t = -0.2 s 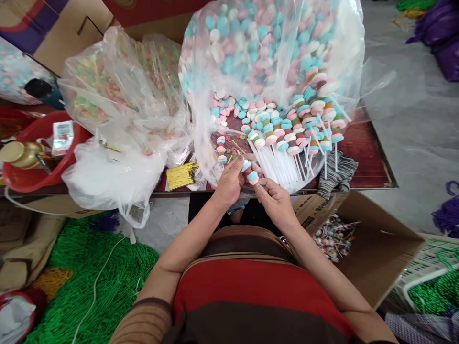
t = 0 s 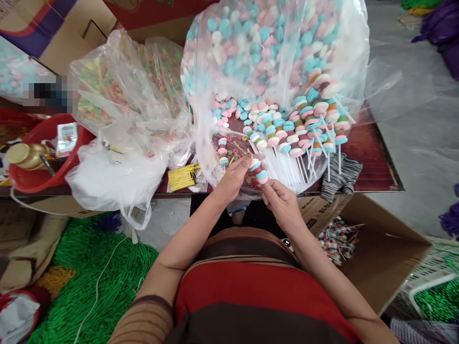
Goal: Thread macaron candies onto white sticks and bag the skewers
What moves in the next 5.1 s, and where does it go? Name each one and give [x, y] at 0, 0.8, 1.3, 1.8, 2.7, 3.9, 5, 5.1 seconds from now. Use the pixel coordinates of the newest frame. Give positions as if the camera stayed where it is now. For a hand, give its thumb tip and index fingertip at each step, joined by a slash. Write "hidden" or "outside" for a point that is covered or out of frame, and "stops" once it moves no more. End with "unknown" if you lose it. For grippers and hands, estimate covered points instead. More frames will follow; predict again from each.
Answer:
white stick with macaron candies: [261, 176] [266, 172] [267, 170] [268, 170] [268, 171] [269, 171] [261, 181] [263, 181]
blue and white macaron candy: [255, 164] [259, 161] [261, 159] [263, 159] [264, 159] [264, 159] [252, 170] [255, 170]
left hand: [248, 151]/[263, 159] [224, 132]/[225, 134] [235, 125]/[237, 125] [239, 139]/[241, 137] [226, 158]/[232, 153] [245, 158]/[243, 161] [247, 154]/[242, 155] [251, 159]/[247, 155]

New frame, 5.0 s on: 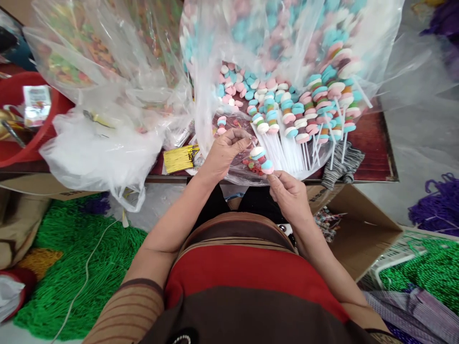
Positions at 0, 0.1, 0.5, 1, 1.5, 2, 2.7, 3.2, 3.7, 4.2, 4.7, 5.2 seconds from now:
white stick with macaron candies: [265, 165] [268, 165] [292, 196] [292, 189] [279, 177] [270, 171] [279, 161] [285, 162] [289, 165] [286, 159] [277, 159] [275, 159]
blue and white macaron candy: [257, 153] [260, 154] [292, 192] [293, 185] [274, 170] [265, 162] [279, 155] [284, 156] [288, 159] [285, 150] [274, 146] [270, 148]
dark red jelly candy: [252, 141] [254, 143] [288, 183] [294, 177] [271, 163] [260, 154] [276, 145] [281, 146] [285, 150] [282, 141] [270, 137] [265, 140]
blue and pink macaron candy: hidden hidden hidden hidden hidden hidden hidden hidden hidden [245, 88] [261, 125] [241, 131]
left hand: [254, 135]/[247, 137] [258, 140]/[252, 137] [297, 185]/[291, 183] [253, 152]/[256, 153] [248, 137]/[247, 140] [261, 144]/[253, 144] [268, 111]/[270, 123] [239, 97]/[238, 100] [247, 91]/[247, 97] [246, 96]/[247, 92] [262, 123]/[255, 120] [247, 128]/[243, 123]
right hand: [268, 173]/[263, 180] [270, 174]/[265, 181] [279, 195]/[280, 203] [284, 194]/[281, 198] [278, 184]/[274, 190] [272, 178]/[267, 190] [278, 168]/[270, 179] [283, 169]/[278, 182] [289, 172]/[281, 182] [286, 169]/[278, 177] [278, 169]/[269, 170] [277, 171]/[269, 172]

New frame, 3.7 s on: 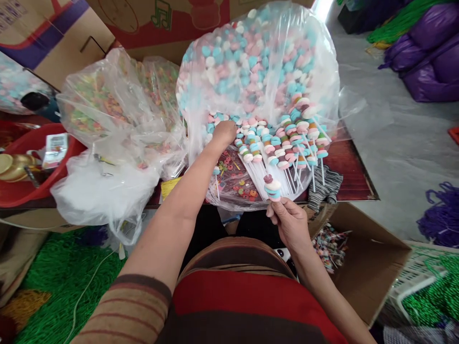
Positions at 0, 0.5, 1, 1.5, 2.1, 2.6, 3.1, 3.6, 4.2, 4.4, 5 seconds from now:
white stick with macaron candies: [273, 192] [269, 187] [261, 187] [260, 187] [258, 189] [244, 200] [250, 194] [250, 196] [252, 197] [254, 198] [245, 193]
blue and white macaron candy: [272, 186] [268, 179] [257, 176] [254, 178] [251, 179] [236, 194] [244, 186] [243, 188] [245, 189] [246, 189] [241, 185]
dark red jelly candy: [268, 179] [264, 172] [253, 169] [250, 171] [246, 172] hidden hidden hidden hidden hidden hidden
blue and pink macaron candy: hidden [232, 126] [244, 160] [228, 164] [234, 176] [227, 167] [232, 172] [231, 172] [234, 174] stops
left hand: [234, 127]/[236, 131] [234, 132]/[234, 128] [243, 159]/[239, 156] [233, 162]/[230, 157] [233, 169]/[234, 168] [213, 158]/[225, 157] [235, 172]/[232, 155] [233, 169]/[231, 161] [235, 177]/[239, 169] [237, 180]/[243, 171] [232, 180]/[242, 168]
right hand: [273, 199]/[269, 208] [270, 196]/[266, 203] [262, 198]/[257, 197] [262, 199]/[257, 199] [257, 199]/[253, 197] [248, 211]/[243, 211] [252, 205]/[247, 202] [253, 207]/[247, 205] [256, 208]/[251, 208] [258, 209]/[252, 210] [247, 203]/[241, 207]

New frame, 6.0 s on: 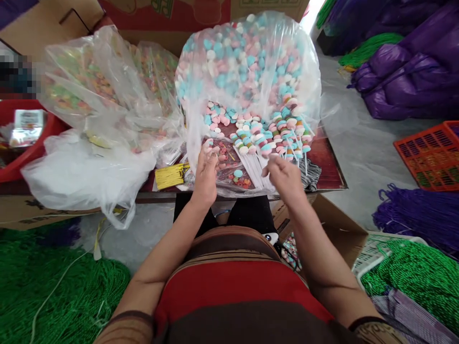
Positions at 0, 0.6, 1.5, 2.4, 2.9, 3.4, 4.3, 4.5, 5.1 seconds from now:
white stick with macaron candies: [265, 148] [275, 139] hidden hidden hidden hidden hidden hidden hidden
grey striped cloth: [309, 174] [307, 174] [305, 175] [241, 184] [220, 166] [213, 182] [270, 194] [278, 196] [350, 173]
left hand: [215, 149]/[214, 141] [202, 154]/[215, 148] [227, 161]/[232, 159] [251, 178]/[256, 172] [229, 161]/[240, 159] unknown
right hand: [266, 163]/[258, 164] [274, 143]/[276, 139] [312, 170]/[307, 167] [235, 190]/[225, 182] [221, 147]/[224, 159] [204, 185]/[203, 177] [274, 195]/[274, 180] [281, 195]/[272, 195] [348, 158]/[349, 155]

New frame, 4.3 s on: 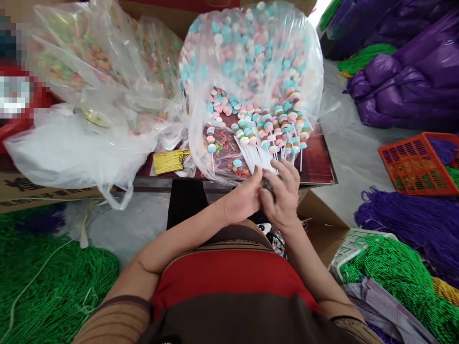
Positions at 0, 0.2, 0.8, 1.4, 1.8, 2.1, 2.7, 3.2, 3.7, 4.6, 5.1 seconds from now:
grey striped cloth: [268, 182] [275, 185] [341, 168] [315, 163] stops
left hand: [262, 161]/[288, 172] [265, 169]/[300, 191] [254, 160]/[286, 174] [240, 152]/[273, 158] [216, 139]/[228, 130] [171, 145]/[181, 137] [173, 163]/[177, 156] [167, 163]/[172, 165] [171, 163]/[172, 154] [170, 163]/[171, 154] [169, 162]/[168, 152]
right hand: [273, 182]/[273, 168] [279, 183]/[270, 184] [341, 153]/[342, 151] [268, 173]/[265, 150] [218, 165]/[210, 158] [195, 170]/[183, 173] [213, 161]/[208, 161] [186, 158]/[183, 160] [185, 154]/[182, 157] [203, 146]/[196, 144] [210, 151]/[209, 149]

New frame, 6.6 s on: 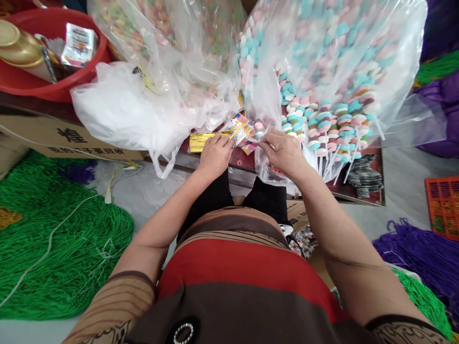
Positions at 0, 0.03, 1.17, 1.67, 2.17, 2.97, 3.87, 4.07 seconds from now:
small clear printed wrapper: [250, 145] [251, 145] [246, 141] [254, 146] [237, 132] [283, 156] [287, 176] [286, 175]
left hand: [230, 148]/[236, 142] [229, 148]/[236, 142] [245, 143]/[243, 141] [251, 150]/[240, 152] unknown
right hand: [261, 140]/[258, 146] [262, 140]/[259, 146] [266, 157]/[262, 158] [268, 148]/[263, 143] [253, 154]/[248, 159] [297, 149]/[291, 153] [289, 175]/[287, 160] [295, 165]/[286, 168]

